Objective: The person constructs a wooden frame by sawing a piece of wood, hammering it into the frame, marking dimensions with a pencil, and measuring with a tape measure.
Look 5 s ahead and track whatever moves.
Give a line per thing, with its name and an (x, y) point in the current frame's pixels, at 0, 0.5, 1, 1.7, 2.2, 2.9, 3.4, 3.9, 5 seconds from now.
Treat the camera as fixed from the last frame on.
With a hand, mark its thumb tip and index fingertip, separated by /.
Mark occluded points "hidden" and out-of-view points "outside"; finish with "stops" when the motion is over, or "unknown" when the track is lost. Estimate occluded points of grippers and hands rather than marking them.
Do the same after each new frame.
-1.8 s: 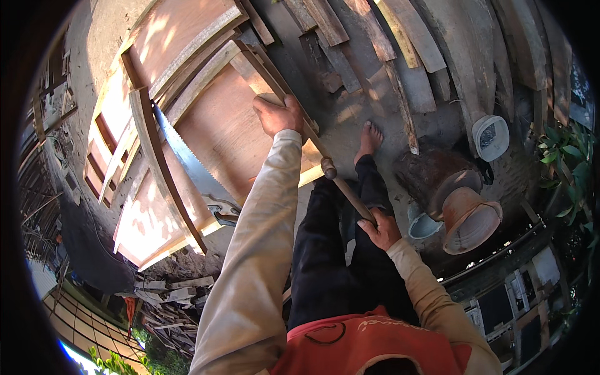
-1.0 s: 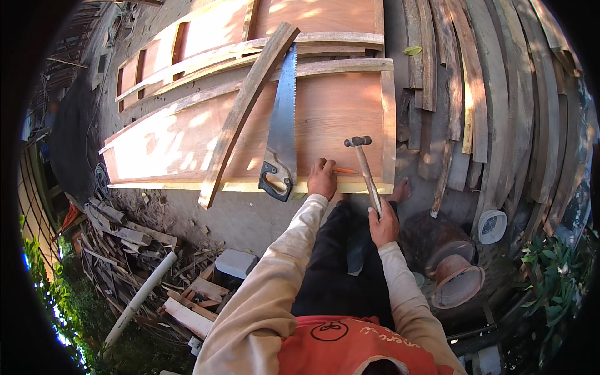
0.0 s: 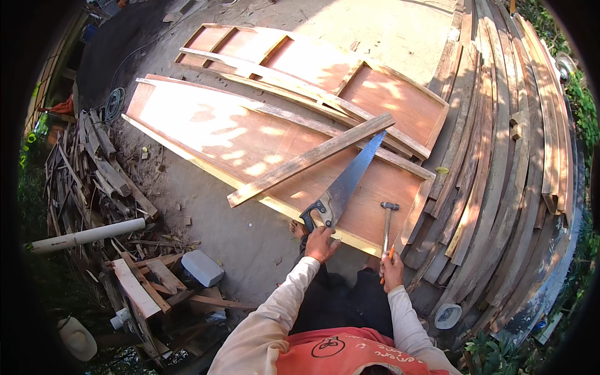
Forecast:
orange pencil: (390, 258) (277, 226) (266, 249) hidden hidden hidden hidden hidden (122, 95)
hand saw with black handle: (344, 187) (344, 187) (344, 187) (344, 187) (361, 161) (322, 184) (216, 117) (182, 107) (191, 109)
short wooden plank: (314, 157) (287, 146) (237, 187) (144, 188) (163, 191) (140, 223) (127, 202) (116, 162) (107, 107)
left hand: (339, 241)/(333, 228) (263, 173)/(257, 155) (209, 245)/(208, 229) (154, 255)/(157, 244) (162, 234)/(162, 233) (156, 226)/(157, 227) (133, 226)/(137, 231) (117, 183)/(118, 190) (102, 124)/(102, 126)
right hand: (385, 253)/(383, 253) (277, 226)/(283, 225) (273, 227)/(274, 231) (136, 198)/(144, 202) (274, 183)/(288, 182) (251, 186)/(256, 186) (159, 153)/(162, 152) (143, 128)/(146, 128) (126, 96)/(128, 96)

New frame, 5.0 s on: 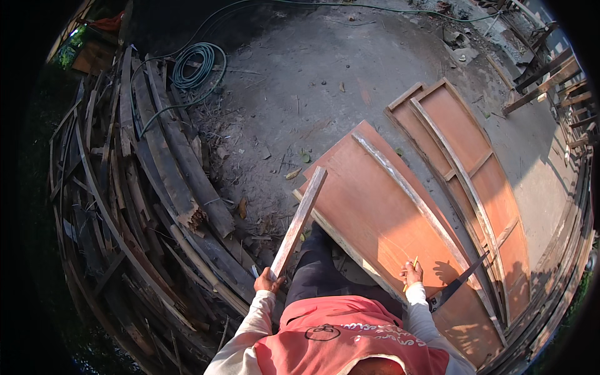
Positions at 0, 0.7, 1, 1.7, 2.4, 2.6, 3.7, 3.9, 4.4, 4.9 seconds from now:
orange pencil: (412, 271) (335, 237) (335, 235) (337, 233) (342, 227) (343, 225) (326, 174) (322, 167) (325, 166) (317, 167)
short wooden plank: (298, 223) (305, 157) (311, 151) (318, 148) (319, 147) (319, 147) (323, 147) (319, 148) stops
left hand: (287, 276)/(274, 269) (272, 187)/(266, 179) (280, 180)/(274, 173) (286, 177)/(280, 168) (290, 175)/(284, 168) (290, 175)/(285, 168) (294, 175)/(288, 167) stops
right hand: (407, 262)/(407, 260) (327, 227)/(329, 227) (330, 224)/(330, 225) (333, 221)/(333, 224) (339, 215)/(336, 218) (340, 213)/(337, 216) (329, 170)/(331, 169) (326, 164)/(326, 164) (328, 163)/(327, 161) (320, 166)/(320, 164)

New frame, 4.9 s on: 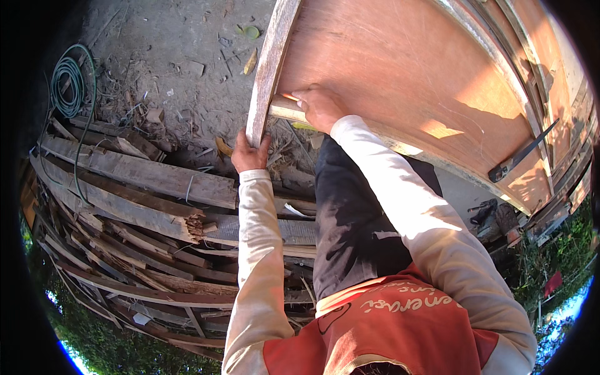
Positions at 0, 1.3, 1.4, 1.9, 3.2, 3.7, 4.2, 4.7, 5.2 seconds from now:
orange pencil: (292, 97) (282, 96) (283, 97) (282, 100) (466, 136) stops
hand saw with black handle: (520, 156) (520, 156) (520, 156) (520, 156) (536, 147) (536, 145) (548, 184) (560, 175) (538, 147)
short wooden plank: (269, 62) (268, 62) (271, 61) (273, 54) (507, 46) (495, 58) (485, 71) (489, 62) (475, 56)
left hand: (267, 135)/(247, 128) (267, 133)/(249, 127) (269, 132)/(250, 126) (269, 129)/(249, 123) (511, 87)/(492, 63) (435, 265)/(416, 268) (504, 130)/(506, 100) (516, 110)/(513, 85) (523, 72)/(497, 72)
right hand: (300, 102)/(294, 94) (295, 100)/(290, 99) (297, 100)/(291, 99) (303, 107)/(293, 103) (514, 174)/(525, 175) (510, 178)/(515, 176) (540, 213)/(539, 208) (547, 248)/(548, 240) (546, 218)/(547, 212)

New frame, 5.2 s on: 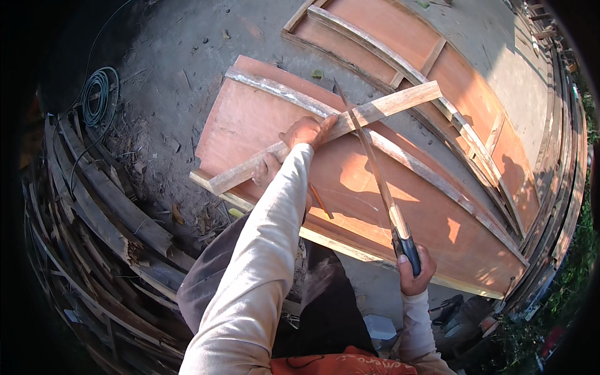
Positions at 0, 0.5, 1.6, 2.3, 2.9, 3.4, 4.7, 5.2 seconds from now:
hand saw with black handle: (382, 186) (365, 173) (364, 178) (360, 155) (342, 117) (317, 99) (305, 109) (291, 95)
short wooden plank: (326, 130) (324, 130) (323, 135) (329, 131) (334, 121) (332, 122) (332, 129) (326, 124)
left hand: (333, 118)/(317, 130) (331, 112)/(314, 127) (330, 116)/(314, 129) (331, 152)/(319, 127) (335, 126)/(323, 103) (332, 123)/(320, 102) (334, 131)/(324, 108) (325, 123)/(314, 102)
right hand: (403, 257)/(405, 251) (397, 245)/(400, 235) (397, 253)/(400, 248) (392, 204)/(397, 203) (382, 189)/(386, 161) (361, 164)/(362, 137) (351, 151)/(351, 130) (339, 141)/(341, 120)

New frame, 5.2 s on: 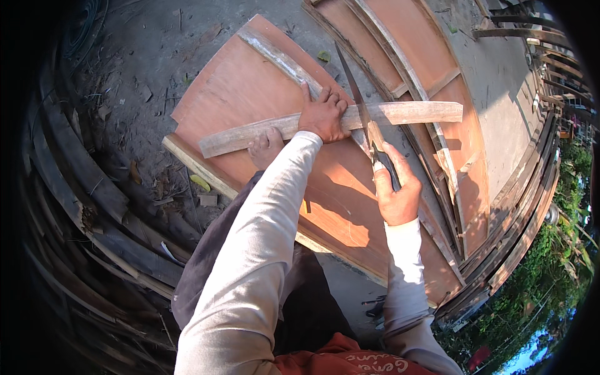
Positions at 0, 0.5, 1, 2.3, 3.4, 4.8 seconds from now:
hand saw with black handle: (367, 120) (368, 129) (368, 157) (372, 126) (385, 215) (389, 212)
short wooden plank: (331, 120) (332, 123) (327, 129) (341, 137) (337, 113) (340, 110)
left hand: (344, 129)/(338, 101) (344, 136)/(339, 106) (341, 139)/(336, 112) (351, 144)/(346, 115) (347, 123)/(344, 93) (349, 122)/(346, 94)
right hand: (379, 175)/(386, 152) (380, 178)/(387, 154) (377, 211)/(385, 188) (381, 164)/(385, 145) (391, 301)/(396, 279) (394, 301)/(399, 279)

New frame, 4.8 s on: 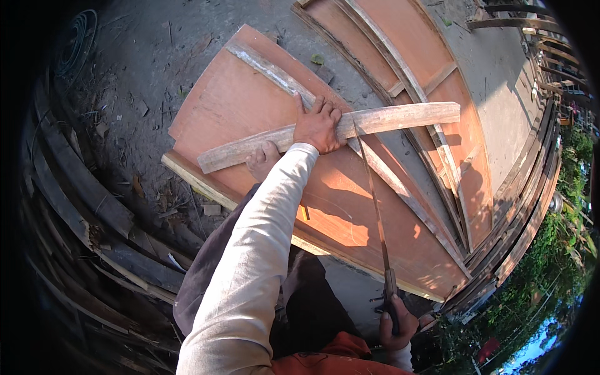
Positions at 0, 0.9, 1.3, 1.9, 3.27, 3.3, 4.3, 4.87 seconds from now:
hand saw with black handle: (381, 230) (382, 219) (375, 175) (421, 207) (416, 185) (415, 199) (422, 215) (420, 216)
short wooden plank: (330, 128) (333, 125) (341, 133) (418, 108) (384, 118) (384, 121) (389, 118) (387, 124)
left hand: (340, 140)/(334, 112) (341, 137)/(335, 108) (342, 139)/(335, 108) (421, 121)/(428, 96) (421, 123)/(431, 97) (419, 122)/(429, 97) (427, 120)/(438, 93) (425, 129)/(437, 102)
right hand: (388, 312)/(392, 292) (389, 296)/(395, 274) (376, 215)/(382, 191) (423, 279)/(433, 258) (413, 227)/(417, 210) (416, 251)/(422, 233) (424, 267)/(429, 248) (419, 259)/(423, 240)

